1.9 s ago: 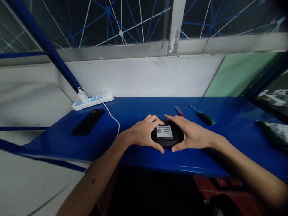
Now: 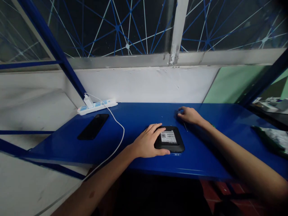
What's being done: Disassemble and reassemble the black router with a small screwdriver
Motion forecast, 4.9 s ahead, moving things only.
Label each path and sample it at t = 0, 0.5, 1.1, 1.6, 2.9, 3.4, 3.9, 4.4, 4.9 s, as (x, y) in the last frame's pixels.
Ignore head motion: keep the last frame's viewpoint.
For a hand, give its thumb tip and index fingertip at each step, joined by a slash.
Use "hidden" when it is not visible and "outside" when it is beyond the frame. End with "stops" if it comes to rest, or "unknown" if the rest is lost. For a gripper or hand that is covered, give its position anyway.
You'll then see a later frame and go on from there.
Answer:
small screwdriver with clear and red handle: (183, 121) (177, 111) (176, 109) (175, 109) (187, 119) (186, 120) (187, 119) (184, 118) (185, 118)
left hand: (170, 156)/(166, 129) (170, 155)/(163, 126) (165, 163)/(164, 131) (168, 164)/(165, 132) (168, 160)/(164, 131) stops
right hand: (178, 114)/(178, 111) (181, 104)/(184, 101) (179, 106)/(182, 104) (179, 107)/(182, 105) (190, 109)/(189, 107) (188, 110)/(187, 109) (190, 110)/(189, 107) (187, 111)/(189, 108) (189, 110)/(190, 107)

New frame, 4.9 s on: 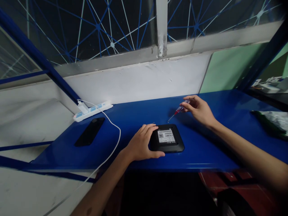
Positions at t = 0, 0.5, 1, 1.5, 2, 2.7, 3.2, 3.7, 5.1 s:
small screwdriver with clear and red handle: (177, 112) (180, 121) (178, 124) (178, 119) (167, 116) (167, 115) (167, 126) (166, 126) (178, 114)
right hand: (182, 103)/(184, 100) (179, 108)/(176, 106) (177, 111)/(175, 110) (180, 106)/(178, 104) (174, 111)/(177, 109) (177, 107)/(178, 105) (172, 114)/(172, 112) (172, 116)/(171, 114) (186, 101)/(182, 98)

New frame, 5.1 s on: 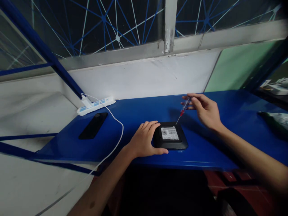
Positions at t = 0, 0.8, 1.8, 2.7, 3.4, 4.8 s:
black router with white label: (170, 136) (170, 135) (170, 135) (170, 135) (170, 135) (167, 129)
small screwdriver with clear and red handle: (183, 112) (182, 112) (182, 113) (182, 113) (184, 112) (182, 118)
left hand: (169, 155)/(161, 125) (168, 154)/(161, 125) (168, 154)/(162, 125) (168, 153)/(162, 125) (168, 155)/(162, 125) (163, 141)/(156, 120)
right hand: (192, 99)/(187, 96) (188, 101)/(187, 93) (188, 101)/(186, 93) (189, 100)/(184, 95) (186, 102)/(185, 96) (183, 105)/(183, 99)

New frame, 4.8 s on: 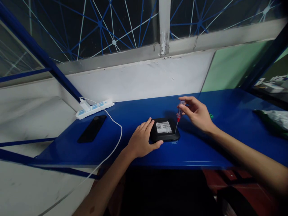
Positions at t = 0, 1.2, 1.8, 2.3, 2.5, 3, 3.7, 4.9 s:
small screwdriver with clear and red handle: (179, 118) (178, 119) (179, 118) (179, 118) (178, 118) (179, 118) (178, 118) (162, 117)
right hand: (179, 106)/(179, 100) (180, 106)/(177, 99) (184, 103)/(178, 99) (184, 103)/(177, 100) (183, 104)/(178, 97) (183, 104)/(178, 101) (183, 103)/(177, 99) (164, 106)/(163, 99)

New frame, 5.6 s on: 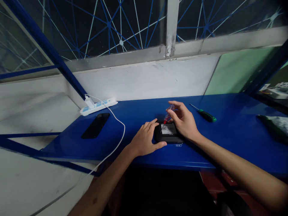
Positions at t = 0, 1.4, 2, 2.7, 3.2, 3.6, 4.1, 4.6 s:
small screwdriver with clear and red handle: (166, 120) (166, 120) (166, 120) (166, 120) (167, 121) (167, 121) (167, 120) (182, 109)
right hand: (169, 111)/(168, 103) (173, 110)/(169, 101) (173, 111)/(169, 100) (171, 112)/(168, 101) (171, 111)/(168, 106) (169, 112)/(167, 104) (168, 113)/(167, 103) (184, 100)/(187, 92)

